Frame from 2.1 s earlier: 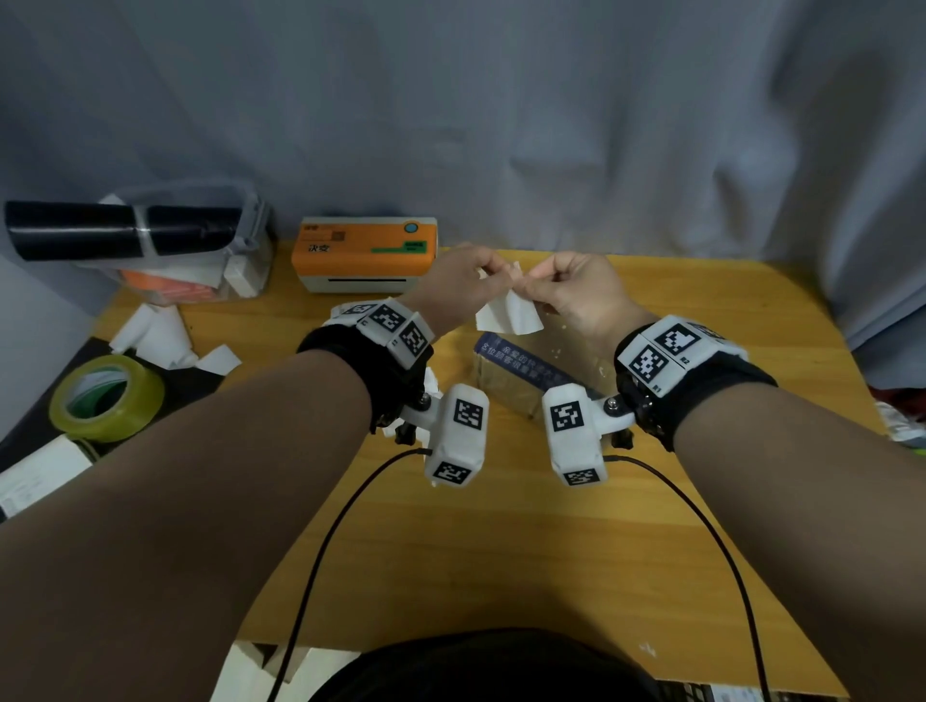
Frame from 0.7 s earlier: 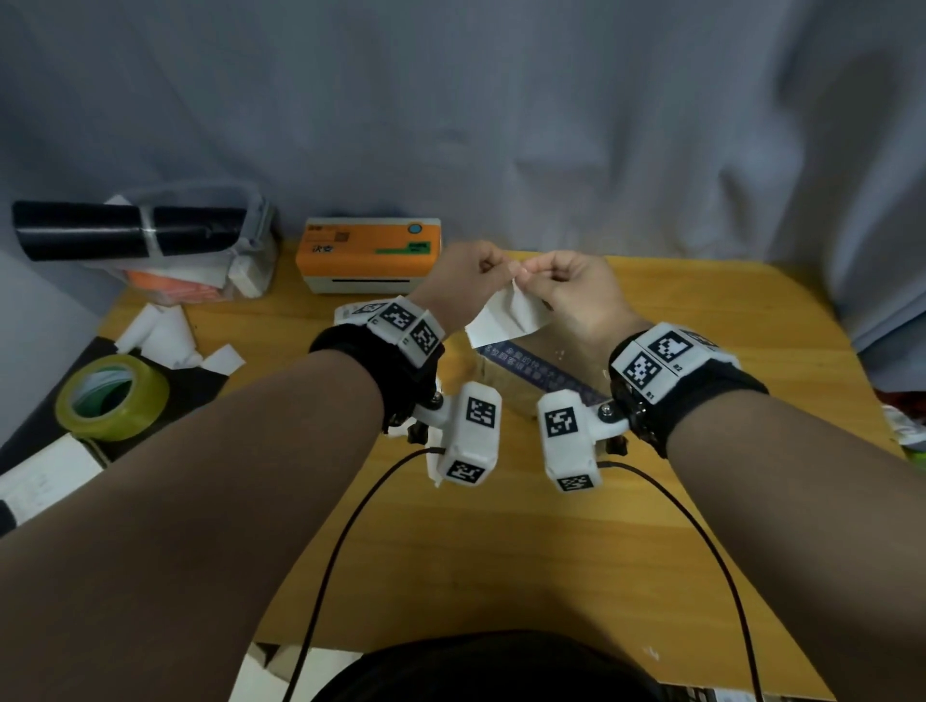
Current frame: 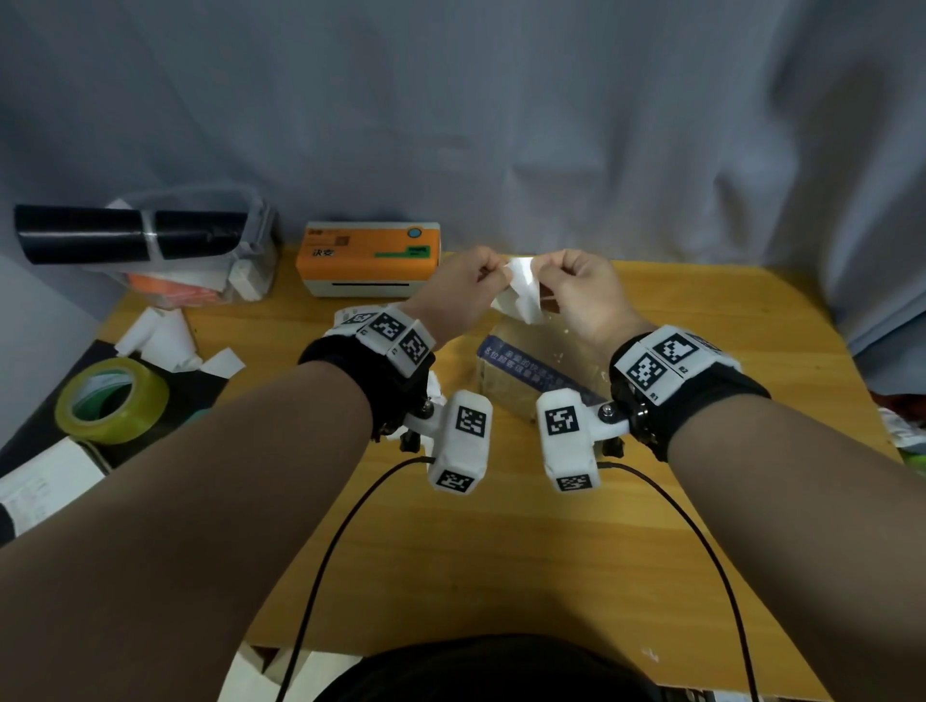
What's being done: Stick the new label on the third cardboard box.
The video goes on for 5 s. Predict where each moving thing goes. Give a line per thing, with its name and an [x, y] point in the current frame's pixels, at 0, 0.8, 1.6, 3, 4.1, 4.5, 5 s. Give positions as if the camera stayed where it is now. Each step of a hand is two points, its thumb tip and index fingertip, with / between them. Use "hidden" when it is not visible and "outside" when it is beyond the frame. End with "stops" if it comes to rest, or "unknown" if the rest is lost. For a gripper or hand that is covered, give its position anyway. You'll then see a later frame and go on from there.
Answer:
white shipping label: [521, 291] [503, 281] [511, 281] [498, 291] [496, 282] [493, 269] [497, 261]
left hand: [509, 265]/[505, 281] [507, 266]/[501, 279] [490, 274]/[491, 286] [460, 270]/[459, 297] [457, 258]/[439, 267] [479, 283]/[460, 298] [483, 277]/[466, 294]
right hand: [536, 262]/[526, 270] [514, 272]/[514, 287] [524, 273]/[518, 270] [526, 259]/[525, 282] [533, 254]/[535, 285] [533, 252]/[522, 271] [508, 289]/[529, 307]

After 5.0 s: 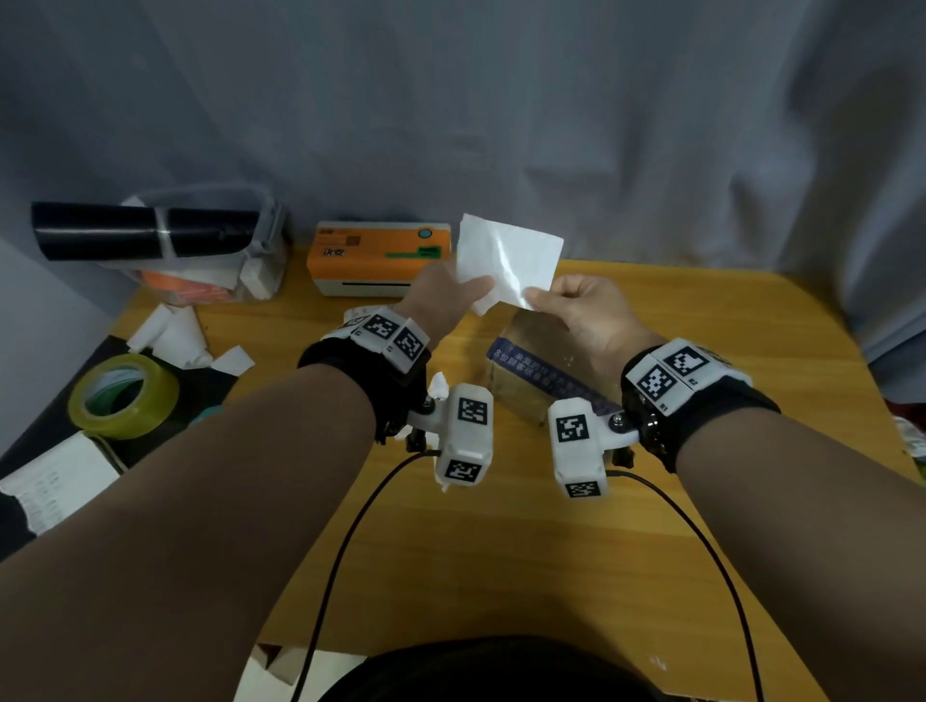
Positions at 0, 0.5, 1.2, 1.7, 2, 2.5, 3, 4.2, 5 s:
white shipping label: [509, 263] [525, 265] [514, 281] [509, 284] [521, 270] [520, 267] [529, 283] [496, 330] [552, 263]
white label backing paper: hidden [468, 266] [446, 290] [438, 298] [444, 272] [436, 273] [441, 284] [399, 360] [369, 346]
left hand: [494, 279]/[477, 296] [476, 271]/[437, 221] [452, 293]/[418, 261] [440, 300]/[400, 271] [441, 270]/[432, 290] [438, 258]/[421, 269] [442, 278]/[429, 288] [392, 364]/[371, 376] [358, 355]/[348, 370]
right hand: [520, 292]/[540, 310] [532, 279]/[540, 294] [540, 278]/[545, 291] [550, 276]/[547, 286] [562, 276]/[568, 245] [565, 270]/[559, 241] [577, 264]/[571, 263] [550, 303]/[580, 281] [613, 269]/[631, 248]

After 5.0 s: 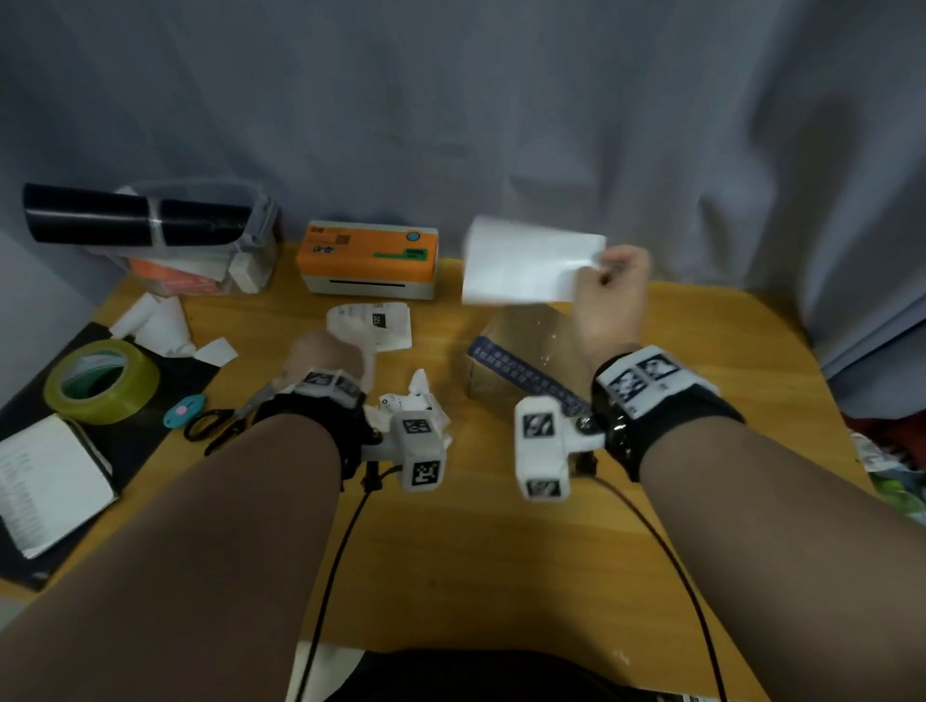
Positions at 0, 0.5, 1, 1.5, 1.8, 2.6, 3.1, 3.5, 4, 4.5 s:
white shipping label: [530, 263] [512, 296] [521, 313] [509, 308] [552, 279] [561, 293] [544, 353] [558, 353] [557, 350] [550, 357]
white label backing paper: [353, 340] [407, 415] [407, 415] [407, 415] hidden hidden hidden hidden hidden hidden
left hand: [342, 348]/[331, 363] [393, 342]/[385, 330] [400, 389]/[385, 377] [455, 328]/[425, 314] [557, 304]/[538, 271] [545, 256]/[540, 264] [522, 335]/[514, 338] [526, 331]/[520, 340] [528, 330]/[505, 343] [531, 338]/[491, 357]
right hand: [586, 271]/[602, 252] [543, 266]/[558, 239] [556, 287]/[565, 261] [563, 271]/[552, 271] [582, 251]/[575, 258] [584, 317]/[599, 313] [570, 348]/[576, 358] [587, 341]/[597, 352] [586, 334]/[597, 344] [581, 337]/[589, 345]

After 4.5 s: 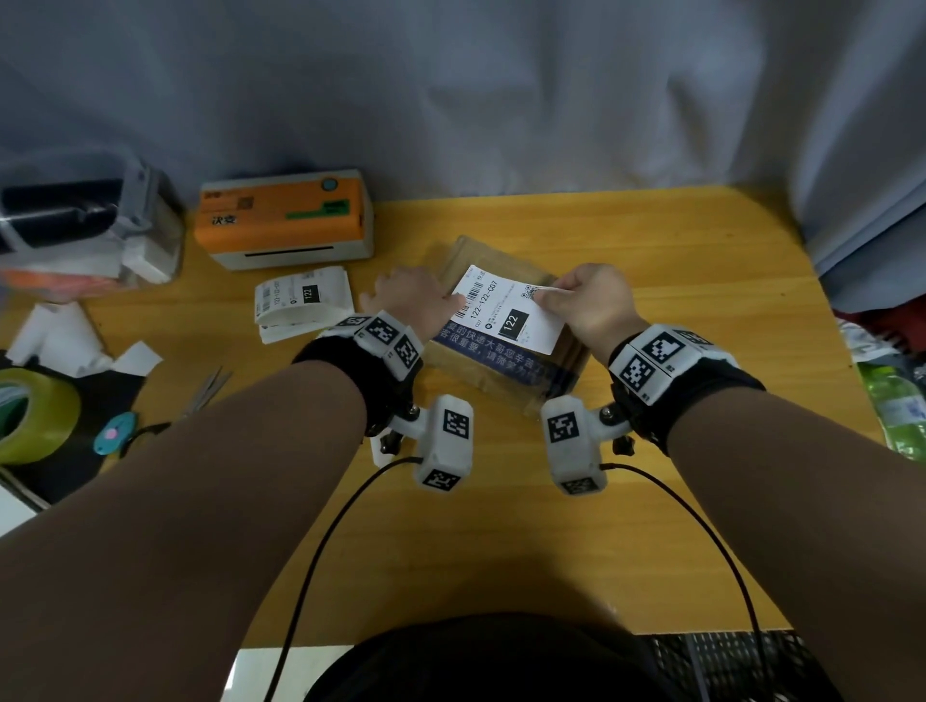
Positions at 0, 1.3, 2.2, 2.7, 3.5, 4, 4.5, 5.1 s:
white shipping label: [506, 310] [520, 314] [518, 290] [511, 290] [511, 290] [511, 290] [511, 290] [517, 298]
cardboard box with blue tape: [505, 324] [505, 324] [518, 305] [519, 297] [519, 297] [519, 297] [519, 297] [523, 309]
left hand: [478, 295]/[439, 320] [497, 299]/[508, 267] [472, 304]/[474, 263] [474, 305]/[475, 265] [470, 280]/[467, 242] [497, 312]/[476, 256] [513, 311]/[501, 268] [479, 308]/[461, 259]
right hand: [536, 286]/[547, 292] [547, 291]/[562, 287] [518, 319]/[542, 276] [525, 298]/[546, 257] [558, 278]/[555, 241] [563, 298]/[565, 257] [516, 302]/[520, 260] [566, 315]/[589, 268]

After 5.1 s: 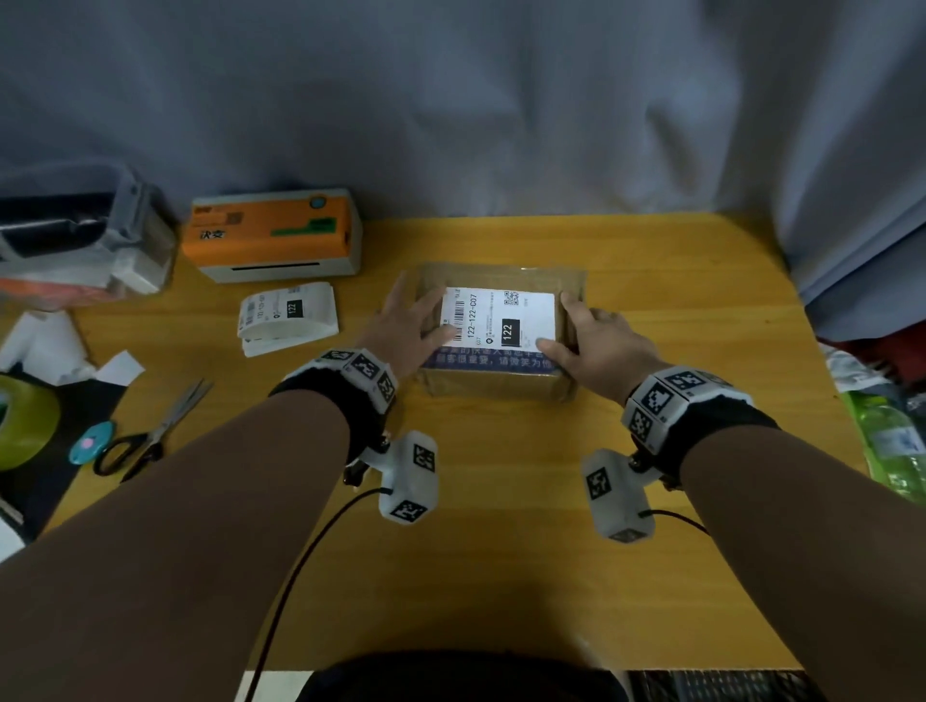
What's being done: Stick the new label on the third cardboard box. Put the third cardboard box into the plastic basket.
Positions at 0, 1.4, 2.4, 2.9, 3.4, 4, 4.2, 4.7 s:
white shipping label: [498, 318] [471, 354] [470, 349] [468, 333] [582, 460] outside outside outside
cardboard box with blue tape: [499, 330] [464, 360] [470, 360] [472, 376] [585, 527] outside outside outside
left hand: [456, 328]/[440, 279] [437, 299]/[415, 275] [438, 309]/[386, 301] [451, 346]/[408, 332] [531, 511]/[503, 456] outside outside [827, 681]/[815, 651]
right hand: [541, 337]/[567, 291] [441, 342]/[494, 261] [484, 329]/[529, 299] [487, 378]/[521, 329] [597, 564]/[664, 516] outside outside outside

